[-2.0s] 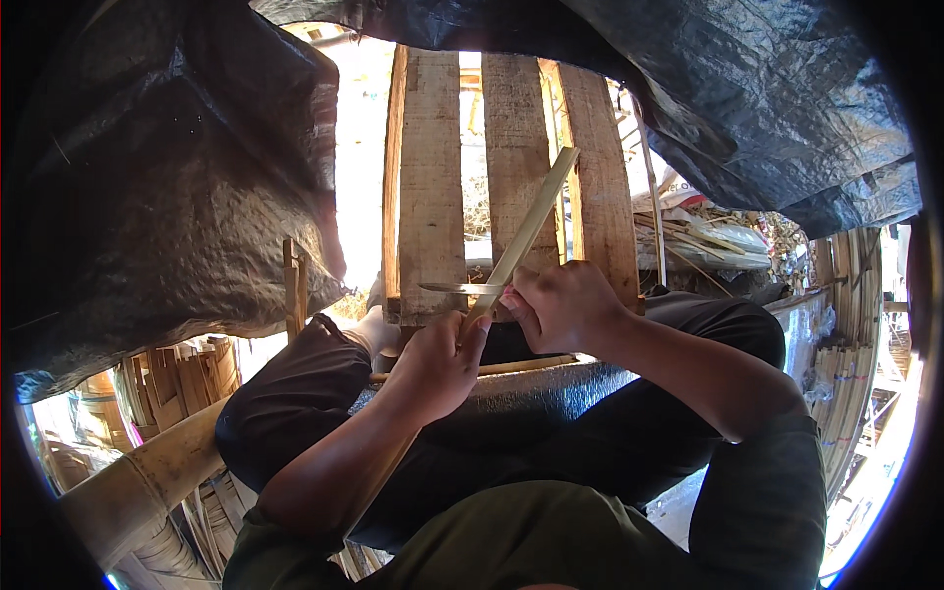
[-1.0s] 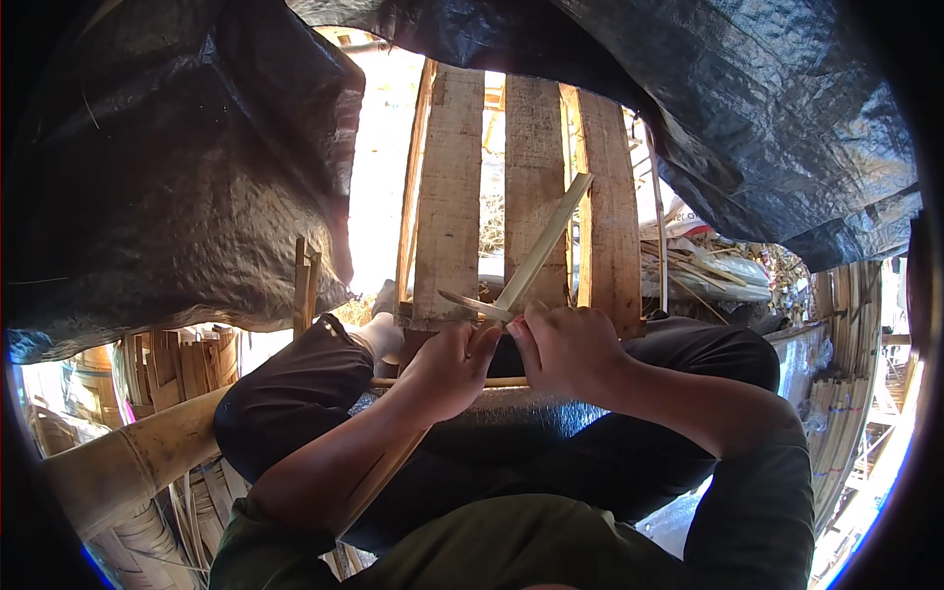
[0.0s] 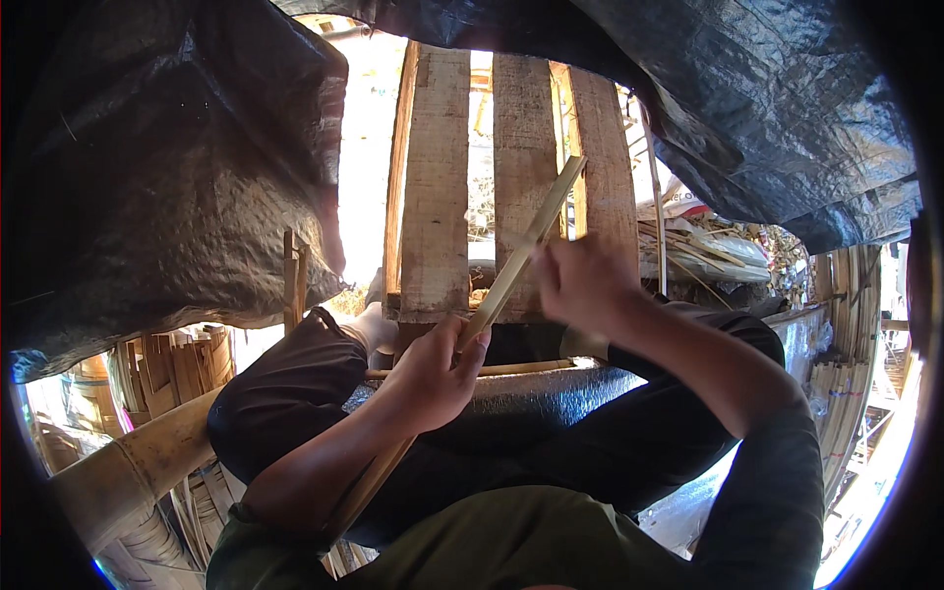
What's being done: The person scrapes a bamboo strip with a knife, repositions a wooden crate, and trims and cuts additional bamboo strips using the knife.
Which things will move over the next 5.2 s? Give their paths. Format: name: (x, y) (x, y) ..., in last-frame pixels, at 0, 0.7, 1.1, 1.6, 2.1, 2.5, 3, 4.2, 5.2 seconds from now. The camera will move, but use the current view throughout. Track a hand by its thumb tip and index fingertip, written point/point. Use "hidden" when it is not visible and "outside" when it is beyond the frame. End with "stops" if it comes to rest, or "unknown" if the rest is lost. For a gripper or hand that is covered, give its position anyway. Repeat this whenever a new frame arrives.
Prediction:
knife with pink handle: (528, 245) (486, 295) (491, 292) (515, 260) (531, 230) (498, 277) (541, 233) (555, 207) (514, 205)
left hand: (483, 338)/(467, 343) (482, 337)/(464, 339) (486, 333)/(470, 334) (485, 337)/(467, 345) (484, 337)/(471, 343) (484, 333)/(470, 338) (489, 341)/(471, 349) (489, 343)/(471, 370) (491, 325)/(477, 352)
right hand: (539, 253)/(557, 267) (509, 305)/(532, 307) (509, 309)/(535, 313) (522, 280)/(543, 287) (537, 253)/(558, 270) (526, 276)/(546, 284) (545, 256)/(574, 275) (558, 224)/(580, 244) (512, 210)/(544, 244)

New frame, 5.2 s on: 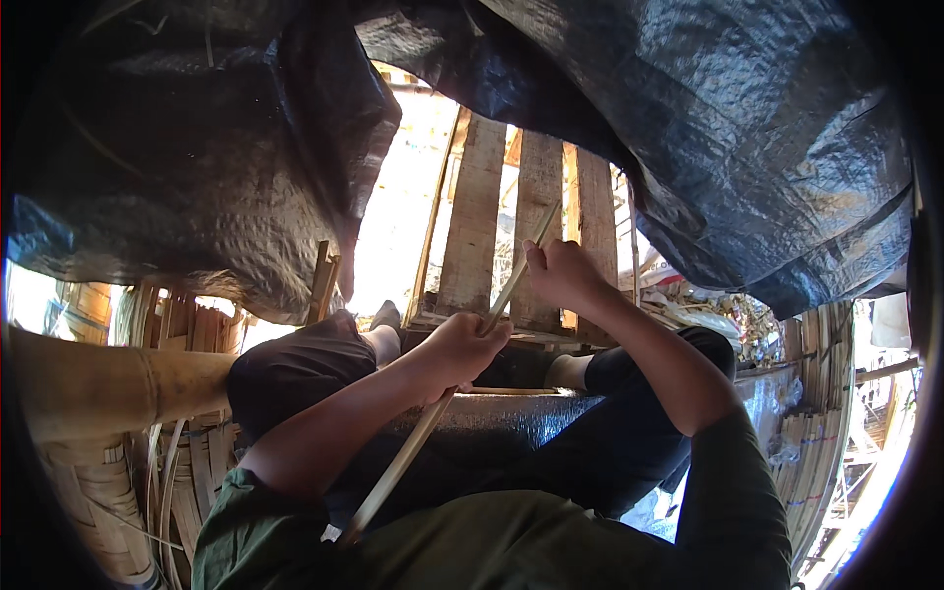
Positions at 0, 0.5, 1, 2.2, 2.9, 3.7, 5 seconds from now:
long flat bamboo strip: (493, 316) (502, 316) (467, 249) (490, 280) (490, 294) (496, 297) (464, 304)
knife with pink handle: (529, 242) (598, 256) (547, 199) (505, 268) (508, 253) (488, 302) (549, 257)
left hand: (508, 323)/(492, 348) (528, 303)/(512, 328) (481, 248)/(473, 284) (498, 291)/(479, 319) (480, 326)/(469, 304) (485, 325)/(463, 328) (460, 328)/(443, 333)
right hand: (529, 243)/(548, 275) (601, 271)/(599, 287) (551, 212)/(557, 197) (527, 277)/(518, 264) (530, 265)/(532, 259) (503, 317)/(524, 310) (541, 278)/(553, 278)

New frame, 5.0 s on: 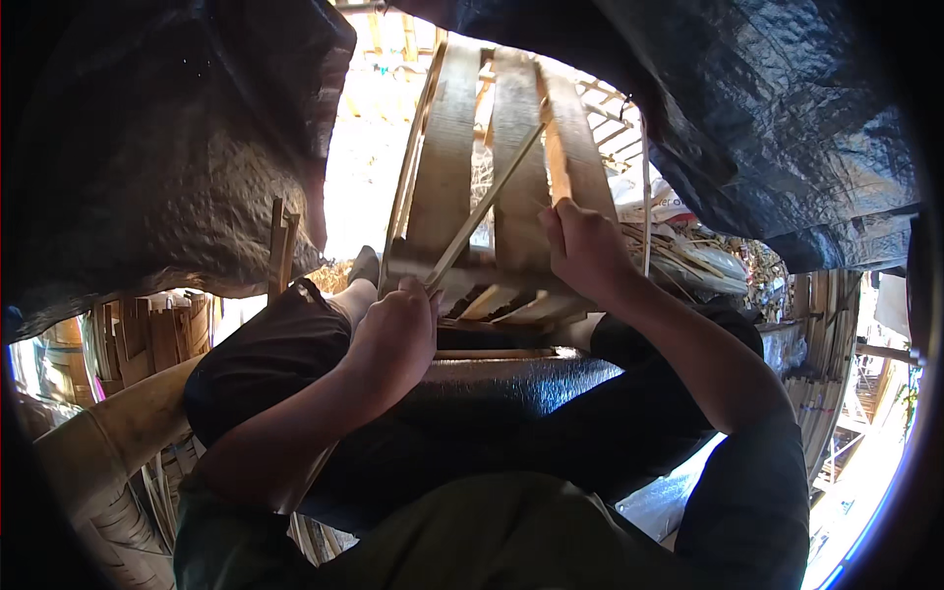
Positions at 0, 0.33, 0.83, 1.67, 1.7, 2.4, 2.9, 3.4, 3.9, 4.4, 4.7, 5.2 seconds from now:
long flat bamboo strip: (437, 274) (438, 258) (431, 248) (473, 312) (473, 307) (471, 374) (426, 423) (460, 414) stops
knife with pink handle: (547, 206) (554, 208) (560, 171) (564, 175) (561, 177) (514, 220) (450, 283) (463, 185) (334, 190) (410, 219) (421, 224) (388, 217)
slatted wooden crate: (501, 199) (501, 199) (501, 199) (501, 199) (501, 199) (501, 199) (501, 199) (501, 199) (501, 199) (498, 135) (495, 148) (499, 197)
left hand: (435, 301)/(415, 308) (438, 283)/(414, 295) (436, 272)/(408, 279) (471, 335)/(440, 328) (473, 331)/(442, 328) (451, 403)/(433, 387) (385, 444)/(362, 422) (440, 263)/(425, 259) (326, 183)/(358, 185) (413, 219)/(438, 232) (419, 222)/(448, 236) (385, 214)/(417, 222)
right hand: (537, 235)/(553, 233) (540, 228)/(566, 225) (551, 200)/(574, 198) (548, 201)/(569, 184) (546, 203)/(567, 186) (513, 253)/(545, 229) (504, 306)/(499, 294) (463, 174)/(469, 202) (368, 169)/(361, 175) (496, 92)/(510, 52) (495, 95)/(514, 67) (498, 150)/(519, 106)

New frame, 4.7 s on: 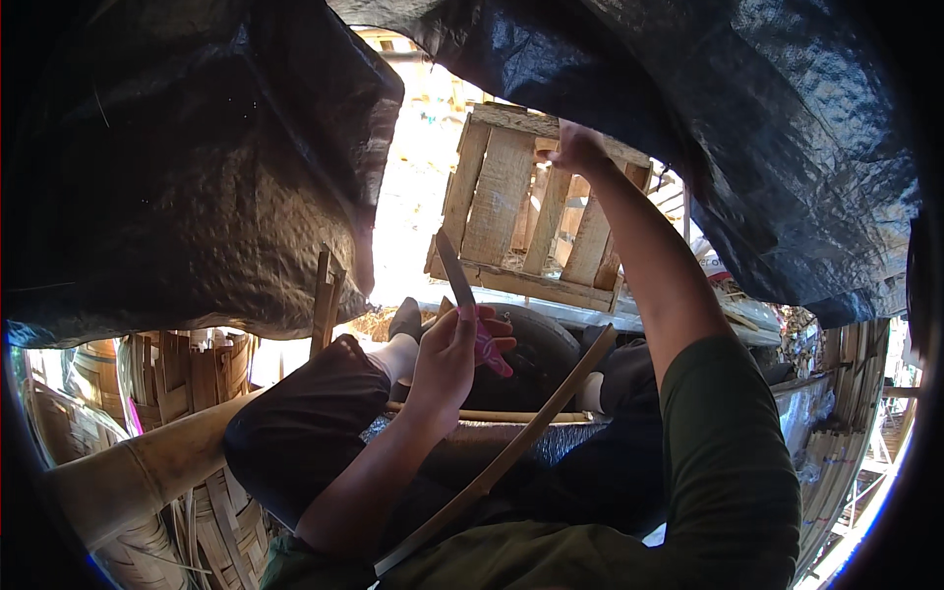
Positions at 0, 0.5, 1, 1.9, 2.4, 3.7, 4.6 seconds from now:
knife with pink handle: (468, 302) (436, 297) (418, 251) hidden hidden hidden (390, 218)
slatted wooden crate: (540, 211) (543, 262) (519, 275) (517, 255) (528, 263) (539, 277) (541, 267)
left hand: (466, 303)/(493, 314) (434, 296)/(464, 302) (442, 267)/(443, 279) (448, 188)/(451, 201) (460, 197)/(467, 211) (446, 246)/(455, 243) (417, 249)/(420, 231)
right hand: (540, 155)/(559, 125) (543, 215)/(564, 169) (541, 184)/(559, 203) (591, 209)/(577, 215) (613, 226)/(600, 230) (619, 283)/(611, 274) (626, 277)/(598, 270)

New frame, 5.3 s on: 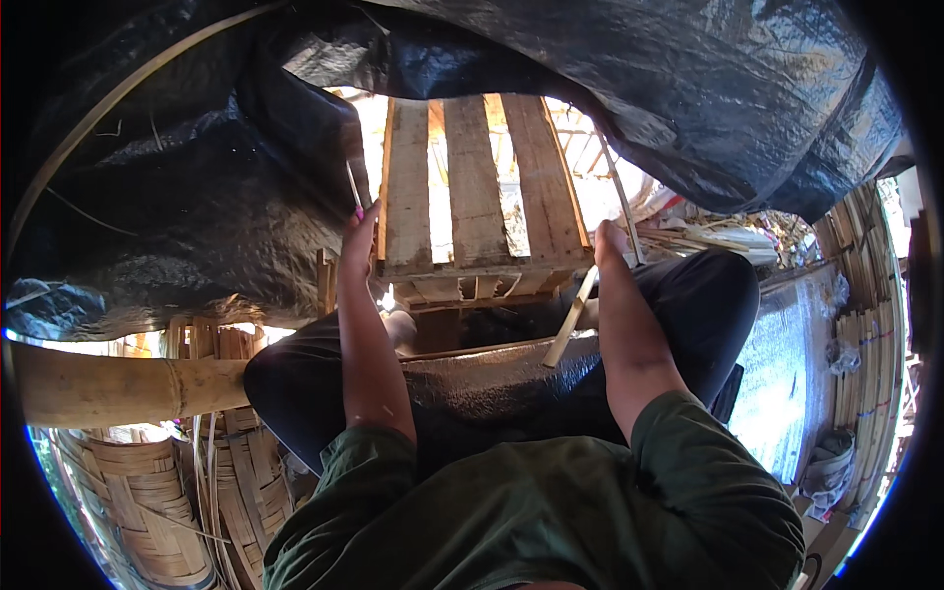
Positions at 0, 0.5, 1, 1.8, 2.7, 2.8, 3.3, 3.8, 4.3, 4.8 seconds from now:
long flat bamboo strip: (575, 310) (579, 300) (549, 272) (607, 235) (520, 186) (511, 182) (450, 201) (450, 220) (460, 222) (458, 228)
knife with pink handle: (358, 204) (350, 163) (293, 189) (571, 220) (197, 274) (187, 272) (455, 222) (427, 214) (445, 211) (525, 178)
slatted wooden crate: (478, 206) (555, 220) stops
left hand: (379, 201)/(379, 215) (374, 165)/(365, 169) (326, 191)/(323, 182) (592, 249)/(579, 239) (282, 183)/(269, 248) (258, 186)/(263, 237) (429, 219)/(420, 222) (420, 232)/(411, 226) (434, 232)/(425, 217) (410, 252)/(411, 206)
right hand: (599, 214)/(594, 226) (566, 303)/(572, 306) (540, 265)/(545, 267) (613, 218)/(608, 228) (555, 201)/(553, 165) (547, 199)/(543, 176) (481, 207)/(471, 184) (468, 232)/(450, 212) (447, 213)/(436, 221) (535, 156)/(525, 173)

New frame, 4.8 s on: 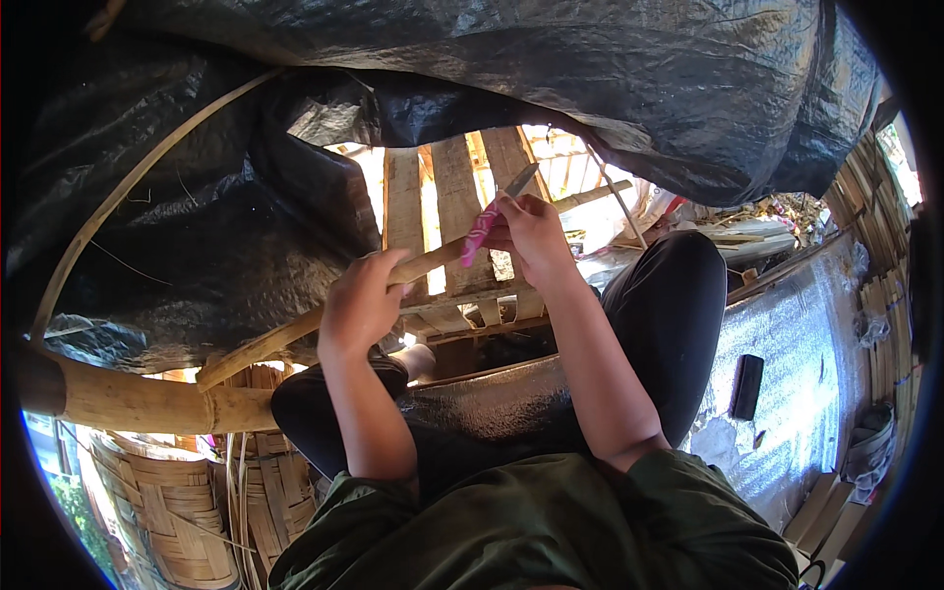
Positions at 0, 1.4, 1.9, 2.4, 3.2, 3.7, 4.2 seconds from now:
long flat bamboo strip: (434, 260) (435, 258) (408, 273) (481, 262) (694, 205) (703, 342) (732, 423)
knife with pink handle: (496, 211) (501, 218) (446, 220) (534, 203) (766, 270) hidden hidden
left hand: (403, 285)/(399, 247) (370, 296)/(378, 278) (291, 352)/(302, 346) (329, 337)/(327, 307) (480, 318)/(495, 235) (464, 330)/(459, 276) (467, 329)/(451, 292)
right hand: (500, 190)/(496, 207) (504, 230)/(504, 222) (460, 235)/(456, 226) (545, 221)/(548, 218) (755, 272)/(758, 277) (707, 336)/(714, 342) (700, 359)/(702, 360)

